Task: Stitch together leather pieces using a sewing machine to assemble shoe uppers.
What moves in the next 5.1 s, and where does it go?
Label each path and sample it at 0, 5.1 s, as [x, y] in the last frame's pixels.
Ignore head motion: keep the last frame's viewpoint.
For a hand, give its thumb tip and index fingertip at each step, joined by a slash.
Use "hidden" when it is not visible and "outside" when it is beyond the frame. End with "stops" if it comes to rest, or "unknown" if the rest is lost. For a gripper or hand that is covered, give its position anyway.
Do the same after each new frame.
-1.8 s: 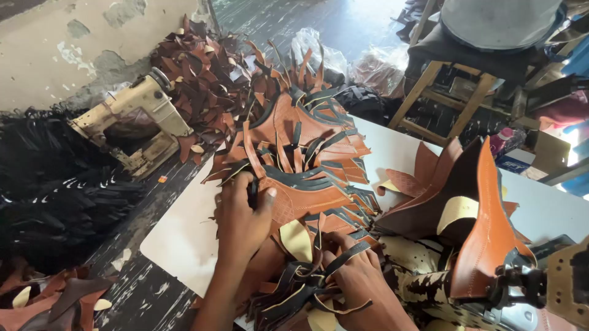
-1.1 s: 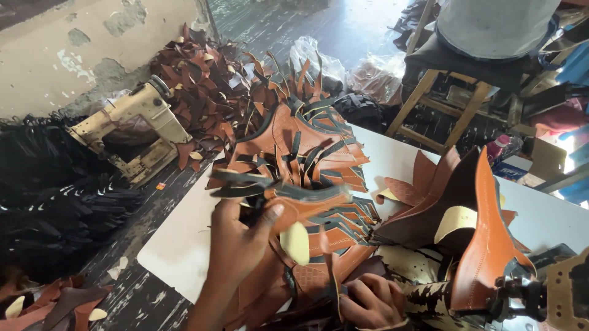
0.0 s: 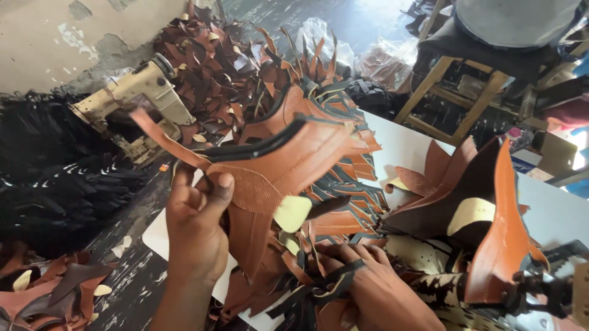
stack of brown leather pieces with black straps: [262, 184] outside
left hand: [231, 180]/[208, 146] outside

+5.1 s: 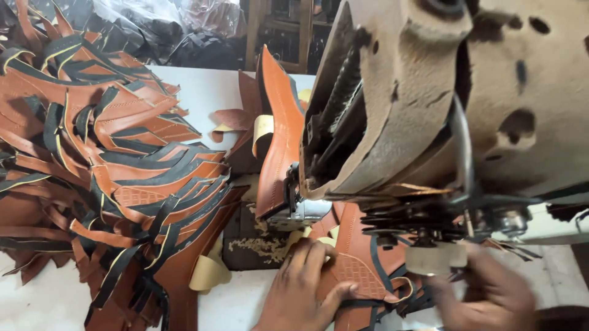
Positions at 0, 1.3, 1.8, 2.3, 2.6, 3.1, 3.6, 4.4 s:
stack of brown leather pieces with black straps: [359, 262] [340, 226] stops
brown leather shoe upper: hidden [194, 312] [195, 279] [200, 236] [195, 201] [188, 162] [180, 165] [185, 183]
left hand: [355, 286]/[335, 260] [215, 246]/[215, 221] [229, 280]/[218, 286] [221, 241]/[202, 182] [218, 203]/[223, 173] [225, 162]/[235, 134] [215, 193]/[219, 187] [226, 204]/[221, 188]

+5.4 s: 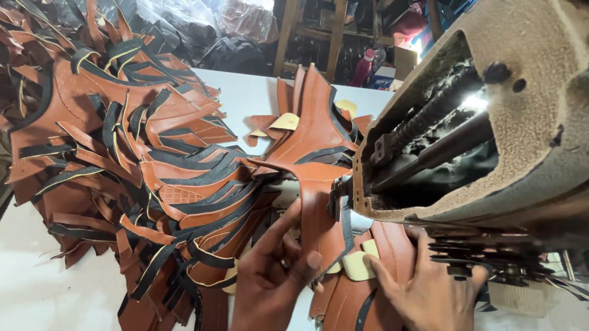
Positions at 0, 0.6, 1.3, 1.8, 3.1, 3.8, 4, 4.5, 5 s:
brown leather shoe upper: [320, 188] [317, 180] [293, 156] stops
brown leather shoe upper: hidden [336, 277] [323, 263] [314, 211] [306, 193] [307, 194] [316, 176] [324, 147] [338, 140]
left hand: [318, 256]/[297, 206] [304, 213]/[312, 191] [321, 238]/[300, 173] [310, 221]/[324, 179] [320, 229]/[313, 211] [332, 254]/[297, 208] [334, 275]/[296, 220] [314, 240]/[300, 191] [308, 209]/[308, 183]
right hand: [371, 257]/[413, 228] [349, 296]/[357, 258] [364, 289]/[361, 269] [348, 260]/[347, 240] [339, 271]/[345, 232] [355, 288]/[353, 266] [349, 275]/[349, 256] [369, 242]/[397, 224] [352, 287]/[355, 251]

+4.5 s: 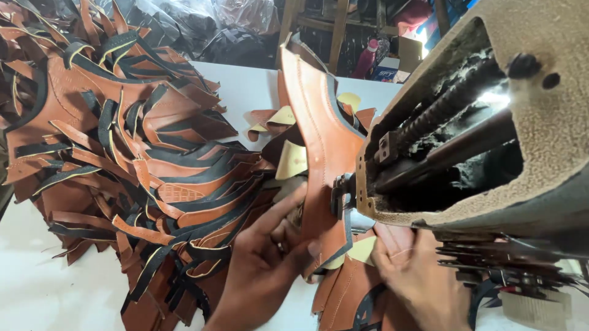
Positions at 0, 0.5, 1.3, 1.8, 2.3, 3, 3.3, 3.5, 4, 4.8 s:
brown leather shoe upper: [328, 149] [344, 142] [329, 131] stops
brown leather shoe upper: hidden [337, 277] [334, 255] [327, 228] [314, 185] [300, 198] [306, 218] [305, 213] [322, 193] [329, 182]
left hand: [316, 246]/[302, 193] [310, 214]/[311, 184] [338, 275]/[306, 282] [318, 232]/[325, 175] [317, 176]/[318, 147] [310, 233]/[308, 217] [332, 241]/[317, 213] [325, 233]/[313, 215] [338, 281]/[301, 220] [319, 219]/[314, 178]
right hand: [376, 245]/[406, 227] [358, 295]/[360, 256] [374, 300]/[367, 274] [358, 271]/[357, 251] [344, 254]/[340, 234] [366, 253]/[357, 221] [357, 294]/[358, 262] [366, 304]/[364, 279] [354, 275]/[355, 256] unknown

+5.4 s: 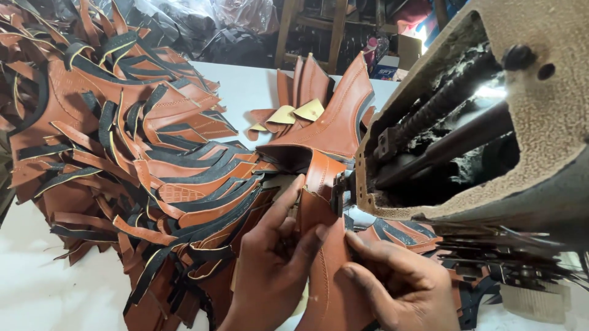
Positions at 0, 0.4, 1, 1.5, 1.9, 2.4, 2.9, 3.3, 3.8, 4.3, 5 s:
brown leather shoe upper: [318, 170] [291, 151] stops
brown leather shoe upper: [333, 280] [331, 272] [319, 225] [310, 179] [302, 180] [300, 205] [310, 205] [317, 173] [333, 149] [346, 144] [356, 84]
brown leather shoe upper: hidden hidden hidden hidden hidden hidden hidden hidden hidden [378, 297] [345, 282]
left hand: [320, 231]/[304, 181] [323, 233]/[304, 168] [316, 227]/[329, 188] [311, 178]/[328, 155] [305, 194]/[315, 171] [319, 242]/[311, 220] [338, 233]/[313, 199] [334, 281]/[294, 229] [324, 244]/[307, 190] [330, 227]/[321, 173] [332, 236]/[305, 172]
right hand: [353, 269]/[354, 242] [374, 295]/[373, 275] [356, 265]/[352, 246] [347, 246]/[342, 220] [384, 247]/[353, 205] [345, 289]/[347, 251] [369, 300]/[374, 289] [357, 271]/[355, 257] [350, 247]/[386, 210] [396, 304]/[412, 292] [377, 290]/[378, 274]

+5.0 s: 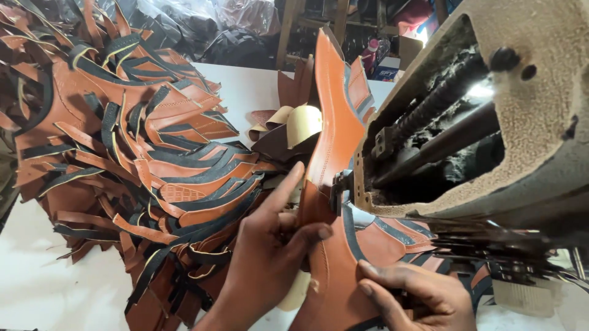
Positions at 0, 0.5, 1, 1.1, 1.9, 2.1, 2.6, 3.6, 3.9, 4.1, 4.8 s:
brown leather shoe upper: [336, 276] [322, 239] [317, 187] [315, 175] [297, 188] [297, 200] [307, 205] [322, 191] [321, 186] [323, 182] [306, 154]
brown leather shoe upper: hidden hidden hidden hidden hidden hidden hidden hidden [371, 292] [335, 274] [329, 274]
left hand: [322, 230]/[297, 168] [322, 251]/[313, 171] [312, 193]/[318, 166] [312, 185]/[321, 163] [308, 214]/[305, 198] [316, 223]/[304, 202] [338, 260]/[304, 231] [314, 242]/[300, 193] [316, 223]/[313, 181] [308, 213]/[314, 185] [323, 251]/[302, 176]
right hand: [368, 285]/[369, 269] [362, 278]/[358, 256] [344, 245]/[341, 221] [345, 244]/[342, 218] [370, 227]/[363, 196] [333, 284]/[341, 242] [364, 289]/[362, 267] [363, 239]/[384, 232] [383, 304]/[403, 289] [357, 286]/[363, 262] [368, 300]/[366, 274]

